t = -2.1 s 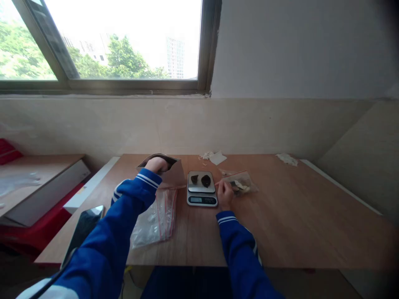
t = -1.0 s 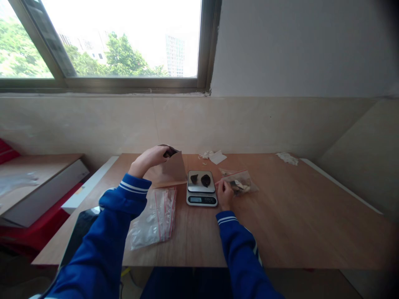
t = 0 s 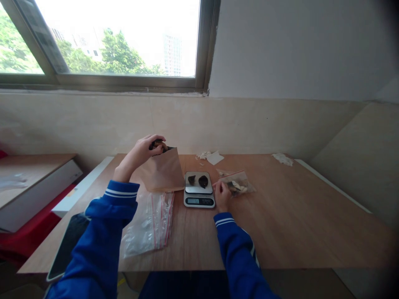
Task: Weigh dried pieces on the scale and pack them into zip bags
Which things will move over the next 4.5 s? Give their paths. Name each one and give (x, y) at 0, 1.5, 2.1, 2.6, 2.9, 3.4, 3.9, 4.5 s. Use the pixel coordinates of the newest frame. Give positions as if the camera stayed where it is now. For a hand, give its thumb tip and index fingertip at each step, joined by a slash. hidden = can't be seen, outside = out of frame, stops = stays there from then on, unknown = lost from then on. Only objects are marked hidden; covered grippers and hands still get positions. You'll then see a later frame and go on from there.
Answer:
slim tan and dark dried piece: hidden hidden (194, 182) (192, 183) (192, 184) (196, 190) (201, 188) (206, 186)
curved dark dried piece: (156, 145) hidden (189, 184) (184, 188) (184, 188) (186, 192) (182, 190) (184, 189)
left hand: (161, 147)/(165, 141) (197, 181)/(195, 178) (196, 180)/(193, 179) (190, 188)/(188, 183) (190, 190)/(188, 184) (189, 192)/(189, 185) (186, 191)/(184, 186) (186, 191)/(185, 183)
right hand: (219, 182)/(214, 187) (200, 190)/(203, 179) (205, 187)/(209, 178) (196, 190)/(197, 181) (197, 191)/(198, 178) (198, 192)/(198, 187) (217, 182)/(220, 186) (210, 184)/(213, 187)

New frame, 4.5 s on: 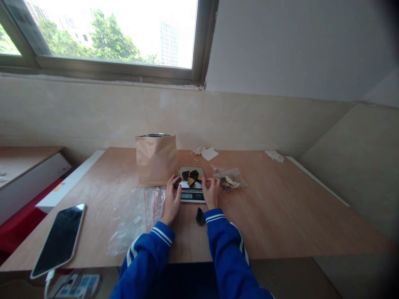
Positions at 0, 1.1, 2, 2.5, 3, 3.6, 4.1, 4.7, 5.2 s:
curved dark dried piece: (177, 184) (179, 182) (185, 182) stops
left hand: (179, 186)/(179, 178) (180, 186)/(178, 180) (184, 178)/(180, 179) (184, 175)/(184, 176) (170, 157)/(169, 153) (161, 145)/(157, 141) (156, 147)/(154, 140) (150, 161)/(147, 147) (145, 183)/(141, 183)
right hand: (204, 179)/(206, 182) (213, 179)/(208, 181) (212, 178)/(208, 180) (212, 179)/(207, 180) (213, 179)/(207, 181) (213, 179)/(207, 181) (212, 179)/(207, 181) (214, 179)/(209, 180) (208, 197)/(204, 198)

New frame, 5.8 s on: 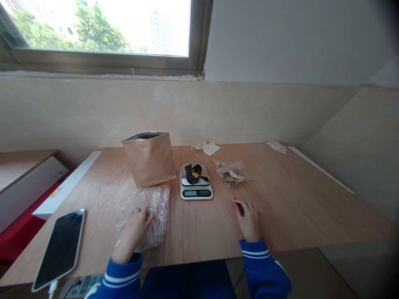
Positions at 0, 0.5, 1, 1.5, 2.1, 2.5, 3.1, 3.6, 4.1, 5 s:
clear zip bag with red seal: (152, 215) (161, 201) (174, 189) (176, 189) (178, 190) (178, 194) (174, 189) (174, 189) (174, 190) (176, 196)
dark pointed dried piece: (240, 208) (249, 208) stops
slim tan and dark dried piece: (205, 178) (205, 178) (205, 178) (204, 176) (178, 184) (180, 190) (176, 189) (177, 188) (176, 190) hidden
curved dark dried piece: (191, 178) (191, 178) (191, 178) (191, 178) hidden hidden (190, 179) (196, 178) (178, 178) hidden
left hand: (152, 213)/(149, 219) (171, 202)/(167, 212) (166, 180)/(165, 191) (170, 180)/(170, 191) (171, 182)/(173, 191) (172, 182)/(173, 192) (165, 182)/(171, 189) (166, 182)/(171, 189) stops
right hand: (236, 206)/(232, 203) (198, 210)/(193, 207) (203, 187)/(200, 189) (209, 179)/(206, 175) (185, 181)/(177, 181) (186, 186)/(174, 188) (189, 181)/(187, 174) (193, 176)/(190, 171) (178, 177)/(176, 173) (171, 171)/(171, 168)

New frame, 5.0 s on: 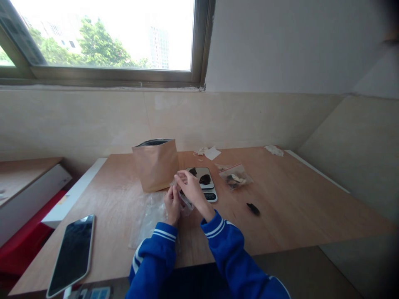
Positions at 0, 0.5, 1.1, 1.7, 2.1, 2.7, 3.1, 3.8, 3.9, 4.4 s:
clear zip bag with red seal: (184, 199) (183, 192) (183, 193) (184, 192) (184, 193) (184, 193) (185, 187) (193, 198) (194, 199) (197, 200)
round dark dried piece: (205, 179) hidden hidden (204, 180) (182, 179) (180, 182) (180, 180) hidden hidden hidden
small dark dried piece: (193, 172) (191, 172) (186, 179) hidden hidden hidden hidden hidden hidden hidden
left hand: (175, 187)/(179, 195) (173, 185)/(176, 195) (173, 185)/(176, 194) (172, 186)/(175, 196) (173, 186)/(176, 195) (172, 186)/(175, 195) (175, 185)/(178, 193) (179, 185)/(182, 184) (179, 185)/(184, 188) (182, 186)/(185, 189)
right hand: (178, 175)/(177, 172) (192, 177)/(188, 176) (187, 178)/(184, 174) (205, 181)/(201, 178) (183, 176)/(183, 184) (186, 177)/(184, 176) (187, 193)/(189, 183) (204, 189)/(198, 193) (206, 189)/(199, 195) (213, 189)/(204, 196)

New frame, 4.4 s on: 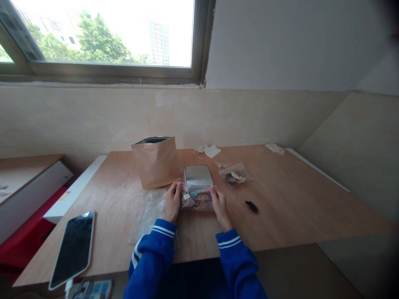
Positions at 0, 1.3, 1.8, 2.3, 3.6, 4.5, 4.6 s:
left hand: (181, 183)/(184, 187) (181, 184)/(182, 185) (181, 185)/(182, 187) (181, 185)/(181, 189) (191, 190)/(190, 190) stops
right hand: (212, 186)/(203, 193) (218, 187)/(214, 187) (218, 188)/(215, 188) (215, 188)/(212, 188) (216, 187)/(212, 187) (210, 189)/(209, 188) (210, 189)/(208, 188)

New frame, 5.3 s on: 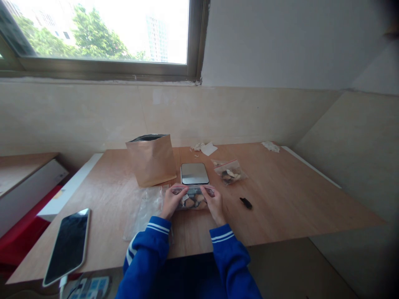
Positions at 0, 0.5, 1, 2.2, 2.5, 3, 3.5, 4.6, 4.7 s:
left hand: (188, 188)/(188, 189) (188, 189)/(189, 189) (187, 188)/(189, 189) (190, 190)/(190, 190) (190, 190)/(189, 191) (192, 192)/(191, 193) (193, 192)/(192, 193) (176, 182)/(188, 193) (174, 182)/(187, 191)
right hand: (202, 187)/(201, 187) (199, 188)/(199, 188) (200, 188)/(199, 188) (199, 189)/(198, 190) (197, 191)/(195, 190) (197, 192)/(196, 193) (195, 193)/(195, 192) (212, 184)/(201, 195) (211, 184)/(201, 196)

